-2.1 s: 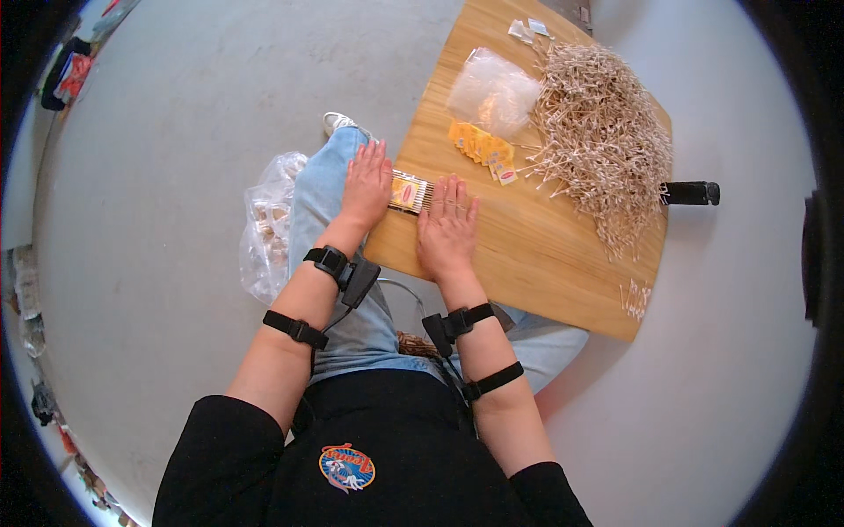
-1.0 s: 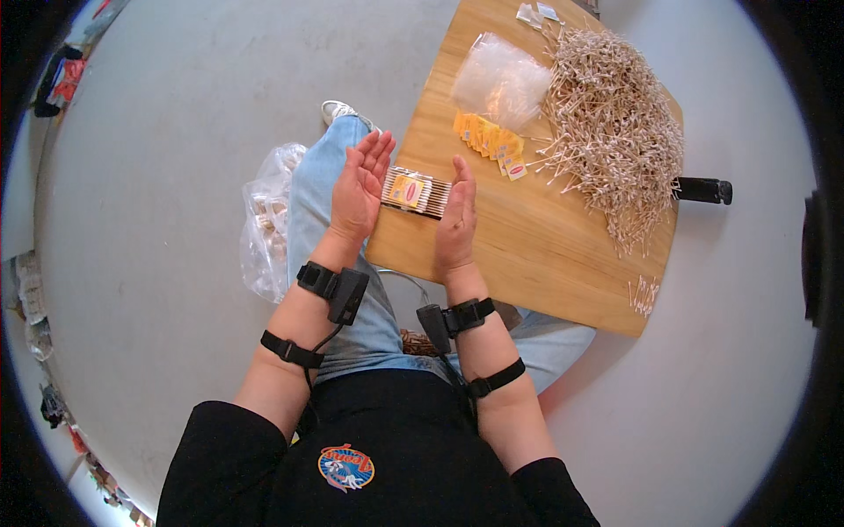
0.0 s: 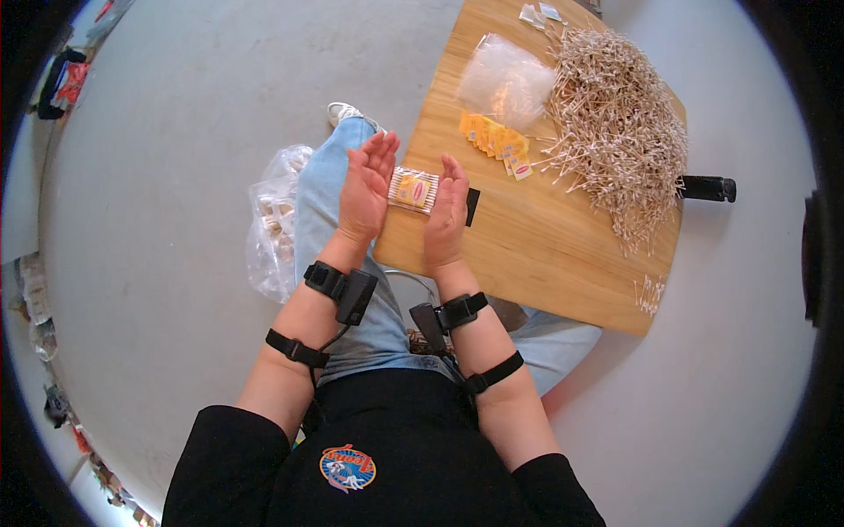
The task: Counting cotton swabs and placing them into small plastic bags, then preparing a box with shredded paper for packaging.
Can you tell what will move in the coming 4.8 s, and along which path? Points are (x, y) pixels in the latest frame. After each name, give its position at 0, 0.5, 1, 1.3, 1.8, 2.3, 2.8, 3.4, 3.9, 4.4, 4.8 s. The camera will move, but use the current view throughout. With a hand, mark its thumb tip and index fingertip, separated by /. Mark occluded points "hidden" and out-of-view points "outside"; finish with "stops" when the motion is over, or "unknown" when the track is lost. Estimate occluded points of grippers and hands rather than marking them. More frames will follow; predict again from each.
left hand: (349, 147)/(381, 134) (389, 199)/(368, 176) (390, 201)/(365, 170) (389, 201)/(366, 167) (386, 202)/(376, 192) (384, 201)/(374, 193) (384, 198)/(373, 180) (373, 151)/(393, 135) (430, 192)/(429, 156) (424, 187)/(424, 152) (416, 185)/(416, 152)
right hand: (447, 182)/(448, 157) (435, 212)/(444, 203) (429, 214)/(436, 213) (430, 214)/(436, 213) (429, 213)/(435, 213) (427, 212)/(435, 215) (426, 213)/(437, 213) (431, 179)/(442, 158) (522, 199)/(544, 177) (521, 157)/(534, 133) (547, 195)/(554, 187)

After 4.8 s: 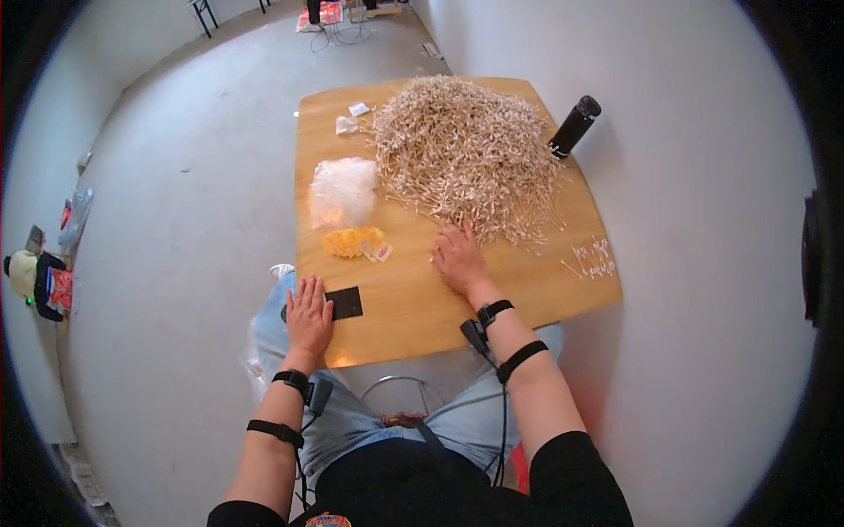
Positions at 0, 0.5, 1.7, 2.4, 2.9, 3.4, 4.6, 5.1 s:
row of wooden cotton swabs: (456, 232) (469, 268) (402, 280) (400, 284) (399, 289) stops
left hand: (329, 303)/(318, 279) (383, 312)/(378, 284) (380, 301)/(375, 296) (401, 315)/(401, 311) (376, 309)/(371, 302) (371, 310)/(366, 310) (382, 303)/(377, 303) (382, 297)/(376, 298)
right hand: (434, 251)/(437, 241) (461, 281)/(468, 262) (432, 306)/(436, 303) (436, 313)/(435, 310) (428, 311)/(430, 303) (426, 301)/(428, 299) (408, 301)/(414, 299) (418, 299)/(425, 296)

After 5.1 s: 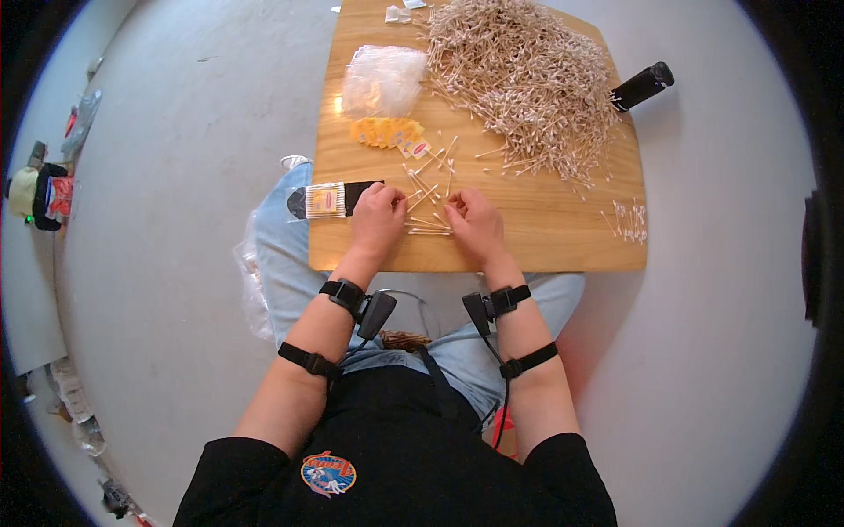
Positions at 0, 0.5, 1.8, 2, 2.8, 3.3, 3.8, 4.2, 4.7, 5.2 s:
row of wooden cotton swabs: (427, 202) (427, 202) (428, 210) (428, 212) (432, 217) (436, 217) (431, 216) (431, 219) (431, 219) (439, 219)
left hand: (404, 201)/(398, 202) (412, 206)/(408, 205) (404, 187)/(402, 172) (408, 198)/(404, 191) (421, 174)/(416, 169) (415, 210)/(411, 207) (404, 187)/(406, 175) (412, 191)/(410, 182) (411, 191)/(404, 190) (432, 200)/(426, 197)
right hand: (445, 210)/(452, 209) (436, 219)/(443, 216) (450, 197)/(455, 197) (450, 198)/(455, 198) (475, 182)/(483, 179) (475, 177)/(480, 177) (454, 188)/(457, 186) (448, 192)/(450, 189) (457, 205)/(461, 202) (464, 194)/(467, 192)

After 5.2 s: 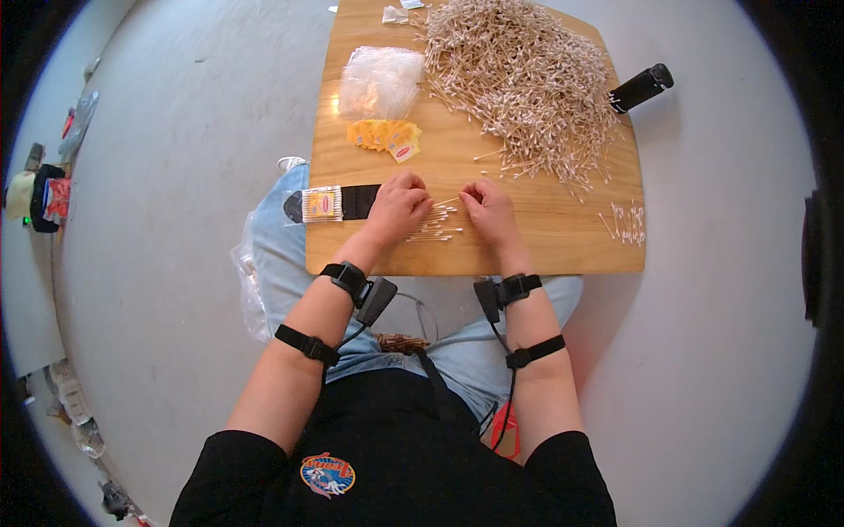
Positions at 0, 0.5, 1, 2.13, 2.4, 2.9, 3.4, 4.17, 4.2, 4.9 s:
left hand: (429, 203)/(423, 200) (393, 203)/(396, 189) (397, 182)/(409, 170) (395, 186)/(411, 172) (430, 230)/(415, 183) (429, 226)/(416, 182) (416, 202)/(405, 172) (435, 232)/(420, 190) (436, 231)/(421, 189) (419, 185)/(413, 159)
right hand: (461, 196)/(464, 195) (449, 195)/(453, 193) (466, 189)/(459, 187) (457, 188)/(442, 178) (482, 191)/(463, 181) (477, 194)/(460, 185) (454, 193)/(447, 178) (485, 198)/(473, 187) (485, 198)/(473, 188) (444, 185)/(444, 169)

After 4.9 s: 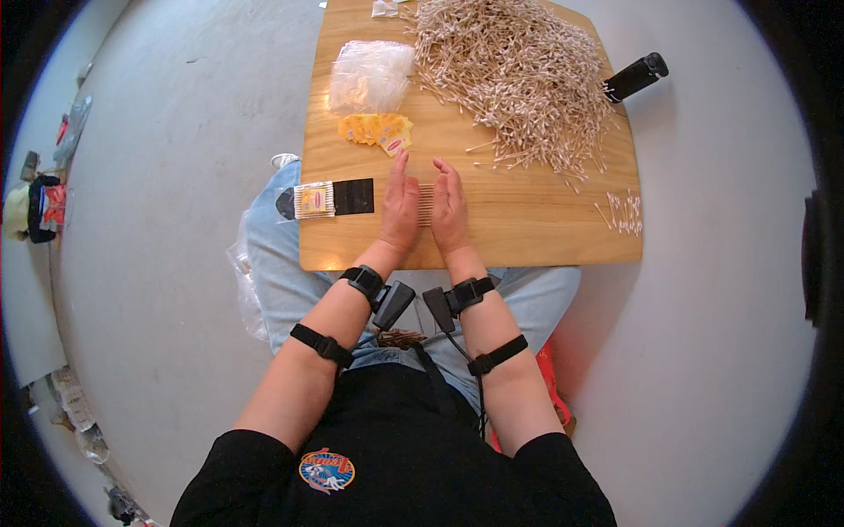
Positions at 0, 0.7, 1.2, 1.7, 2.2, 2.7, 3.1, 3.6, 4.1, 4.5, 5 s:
small bunch of spare cotton swabs: hidden hidden hidden hidden hidden hidden (433, 188) (433, 188) (454, 156) stops
left hand: (413, 177)/(406, 152) (426, 203)/(421, 171) (427, 203)/(422, 172) unknown
right hand: (439, 177)/(438, 161) (455, 212)/(451, 221) (453, 212)/(449, 220) (453, 210)/(450, 215) (453, 208)/(450, 210) (450, 205)/(448, 202) (450, 202)/(447, 199) (447, 195)/(448, 195) (458, 180)/(465, 169) (432, 221)/(442, 187) (434, 221)/(441, 187)

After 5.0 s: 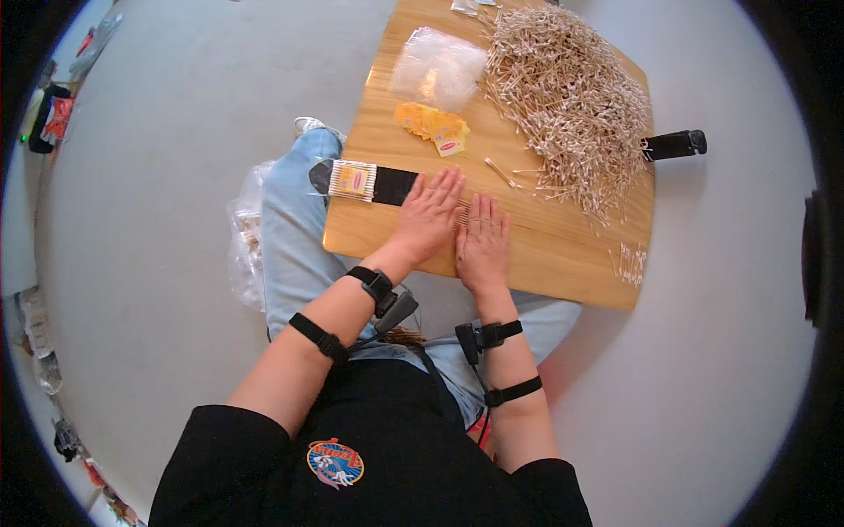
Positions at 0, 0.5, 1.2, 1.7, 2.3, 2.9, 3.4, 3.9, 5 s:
row of wooden cotton swabs: (463, 215) (462, 209) (462, 211) (460, 211) (406, 189) (396, 187) (388, 185) (379, 185) hidden
left hand: (459, 213)/(463, 181) (454, 216)/(459, 183) (453, 215)/(458, 183) (423, 194)/(421, 162) (343, 159)/(339, 137) unknown
right hand: (461, 228)/(477, 197) (460, 227)/(478, 198) (459, 227)/(477, 197) (460, 227)/(480, 197) (411, 206)/(428, 171) unknown

